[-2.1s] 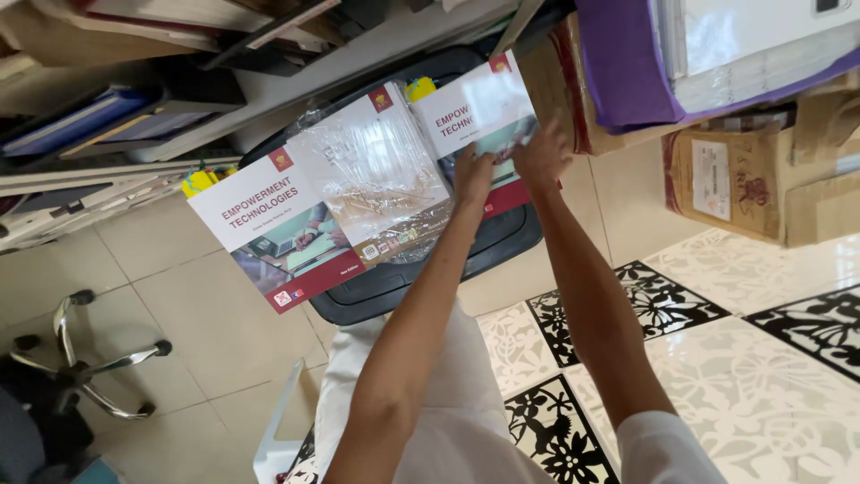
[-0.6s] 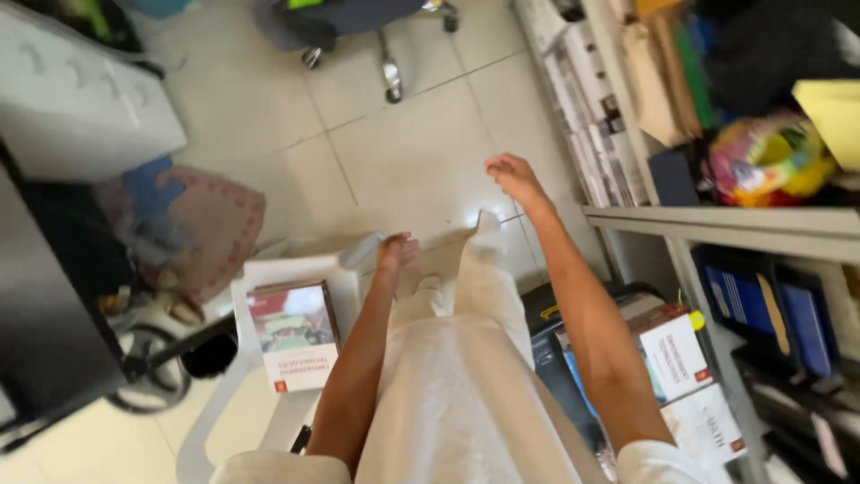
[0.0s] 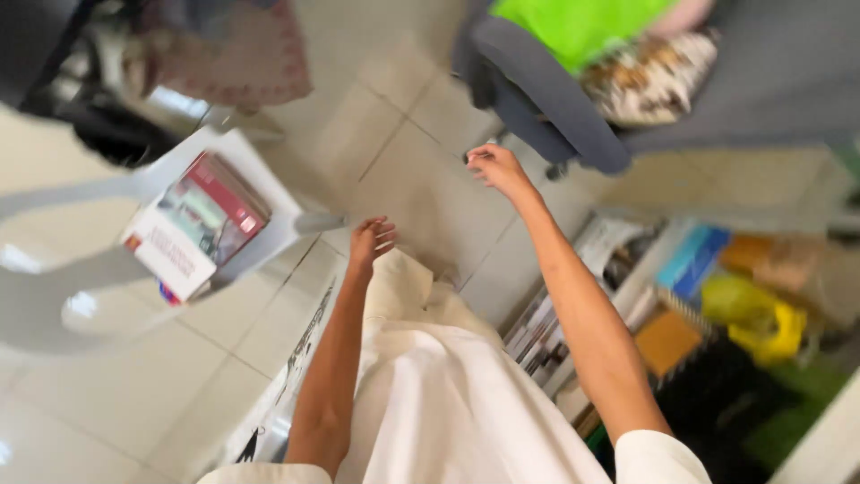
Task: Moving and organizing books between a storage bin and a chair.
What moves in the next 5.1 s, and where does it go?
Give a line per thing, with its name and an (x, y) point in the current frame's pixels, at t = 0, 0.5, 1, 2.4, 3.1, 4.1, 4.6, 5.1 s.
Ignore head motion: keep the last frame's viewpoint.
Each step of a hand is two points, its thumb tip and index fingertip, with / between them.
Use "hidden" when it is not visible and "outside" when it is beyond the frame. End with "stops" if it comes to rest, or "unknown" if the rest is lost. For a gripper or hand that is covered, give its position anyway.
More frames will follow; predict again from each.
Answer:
Empowerment Technologies books with white and maroon covers: (196, 227) (196, 227) (196, 227) (227, 108) (311, 163) (310, 442) outside outside
left hand: (375, 222)/(383, 219) (333, 224)/(337, 215) (314, 200)/(314, 194) (268, 114)/(264, 137) (348, 178)/(343, 187) (349, 431)/(350, 430) outside outside
right hand: (471, 161)/(468, 157) (305, 125)/(306, 125) (274, 67)/(276, 72) (271, 85)/(249, 80) (307, 127)/(294, 151) (285, 406)/(279, 411) (214, 481)/(212, 478) outside

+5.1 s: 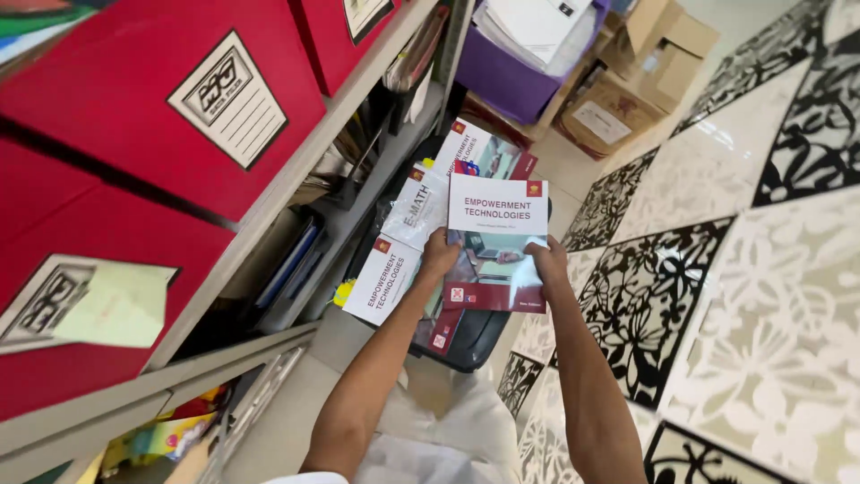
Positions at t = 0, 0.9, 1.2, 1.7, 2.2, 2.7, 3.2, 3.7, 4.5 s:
Empowerment Technologies books with white and maroon covers: (497, 243) (483, 95) (467, 106) (460, 102) (448, 143) (448, 143) hidden hidden hidden
left hand: (458, 242)/(455, 233) (470, 146)/(470, 143) (465, 136)/(456, 140) (477, 137)/(466, 133) (456, 283)/(455, 278) outside/(398, 483) outside outside outside
right hand: (527, 249)/(527, 238) (497, 98)/(499, 78) (479, 102)/(475, 82) (469, 117)/(456, 74) (447, 256)/(444, 259) (368, 448)/(354, 443) outside outside outside

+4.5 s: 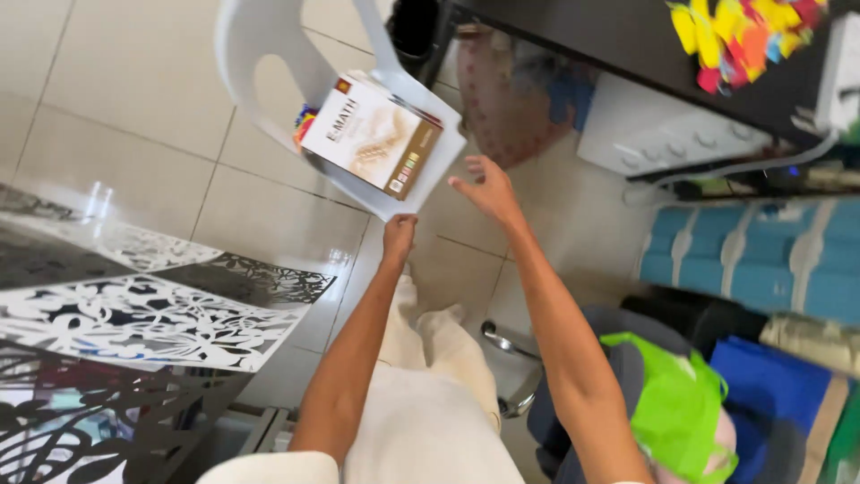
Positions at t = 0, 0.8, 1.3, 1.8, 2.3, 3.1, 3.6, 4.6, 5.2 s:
E-Math books with white and brown covers: (372, 136) (333, 17) (330, 13) (329, 18) (343, 22) (351, 57) (343, 212) (113, 313) outside
left hand: (415, 217)/(414, 218) (357, 76)/(344, 85) (352, 59)/(338, 75) (355, 74)/(327, 71) (376, 60)/(369, 61) (378, 96)/(365, 96) (354, 233)/(346, 226) (168, 319)/(159, 320) (23, 298)/(26, 295)
right hand: (450, 181)/(469, 158) (397, 49)/(388, 22) (389, 51)/(373, 26) (369, 30)/outside (385, 29)/(381, 15) (382, 34)/(373, 34) (366, 174)/(347, 163) (123, 273)/(111, 266) outside

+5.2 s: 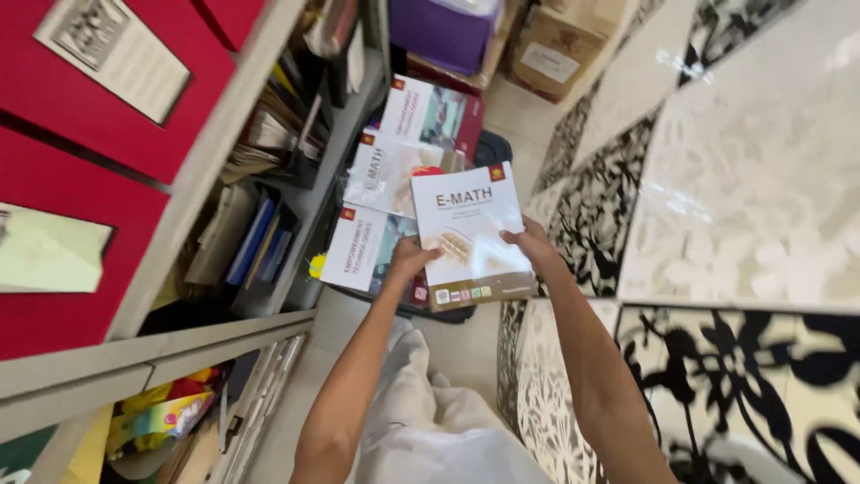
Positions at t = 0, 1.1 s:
E-Math books with white and brown covers: (473, 235) (453, 71)
left hand: (441, 252)/(439, 245) (443, 106)/(439, 113)
right hand: (502, 233)/(504, 215) (467, 48)/(460, 43)

